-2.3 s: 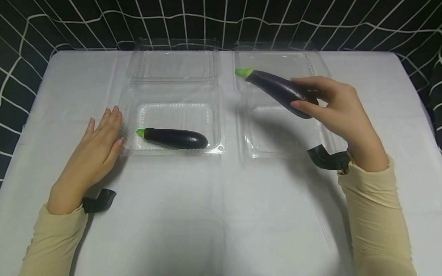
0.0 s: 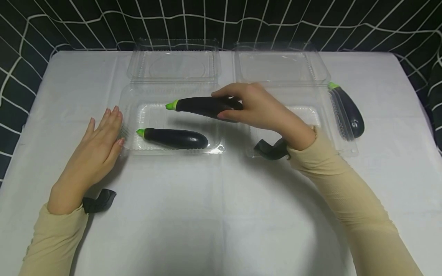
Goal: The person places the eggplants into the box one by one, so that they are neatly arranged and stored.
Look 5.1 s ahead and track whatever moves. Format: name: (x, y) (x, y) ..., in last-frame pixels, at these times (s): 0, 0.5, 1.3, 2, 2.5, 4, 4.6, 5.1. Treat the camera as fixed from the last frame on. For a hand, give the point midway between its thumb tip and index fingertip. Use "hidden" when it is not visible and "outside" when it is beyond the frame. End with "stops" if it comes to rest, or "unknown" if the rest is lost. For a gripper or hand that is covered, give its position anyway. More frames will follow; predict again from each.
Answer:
purple eggplant with green stem: (206, 107) (190, 108) (176, 114) (180, 121) stops
right hand: (227, 109) (210, 110) (193, 114) (201, 118) (202, 115) (234, 71) stops

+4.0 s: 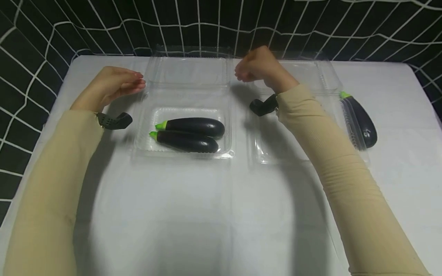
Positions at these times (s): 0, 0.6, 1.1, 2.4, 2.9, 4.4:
clear plastic clamshell box: (186, 107) (187, 107) (187, 105) (185, 100) stops
right hand: (245, 78) (244, 79) (245, 76) (243, 65) (244, 57) (251, 26)

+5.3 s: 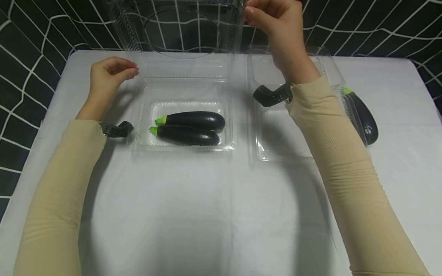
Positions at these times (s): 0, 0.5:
left hand: (154, 74) (142, 57)

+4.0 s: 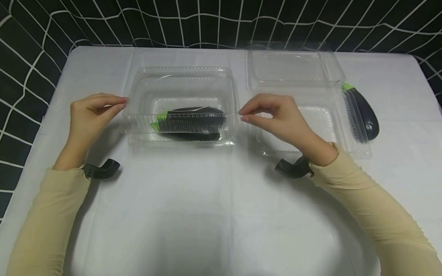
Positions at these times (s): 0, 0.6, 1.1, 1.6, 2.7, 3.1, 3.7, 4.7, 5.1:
clear plastic clamshell box: (183, 107) (183, 108) (183, 108) (183, 109) (183, 108) (183, 108) (183, 108) (175, 106) (171, 104)
left hand: (142, 106) (148, 110) (147, 115) (146, 126) (152, 142) (152, 142) (152, 142) (144, 139) (141, 138)
right hand: (250, 118) (247, 126) (246, 131) (246, 131) (245, 132) (245, 131) (245, 131) (239, 136) (235, 136)

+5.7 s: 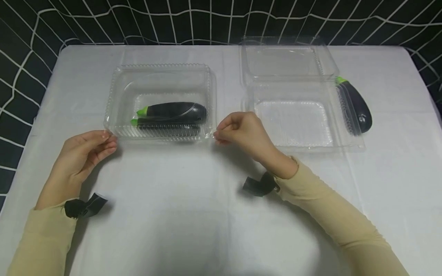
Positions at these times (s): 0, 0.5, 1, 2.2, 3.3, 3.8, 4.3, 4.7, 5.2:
purple eggplant with green stem: (356, 105) (356, 105) (356, 105) (356, 105) (356, 105) (356, 105) (359, 104) (362, 103) (365, 100)
left hand: (131, 136) (133, 137) (130, 137) (211, 167) (266, 127) (267, 123) stops
right hand: (227, 134) (227, 132) (231, 127) (308, 108) (369, 99) (360, 105) (356, 105) (357, 105) (360, 105)

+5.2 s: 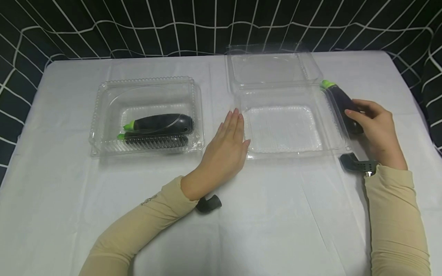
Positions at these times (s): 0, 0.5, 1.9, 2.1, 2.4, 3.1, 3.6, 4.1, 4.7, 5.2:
purple eggplant with green stem: (345, 107) (347, 104) (352, 97) (353, 97) (355, 96) (349, 96) (340, 99) (336, 98) (311, 104) (300, 111)
right hand: (345, 109) (348, 107) (351, 101) (352, 101) (355, 101) (350, 101) (343, 103) (339, 102) (315, 105) (305, 110)

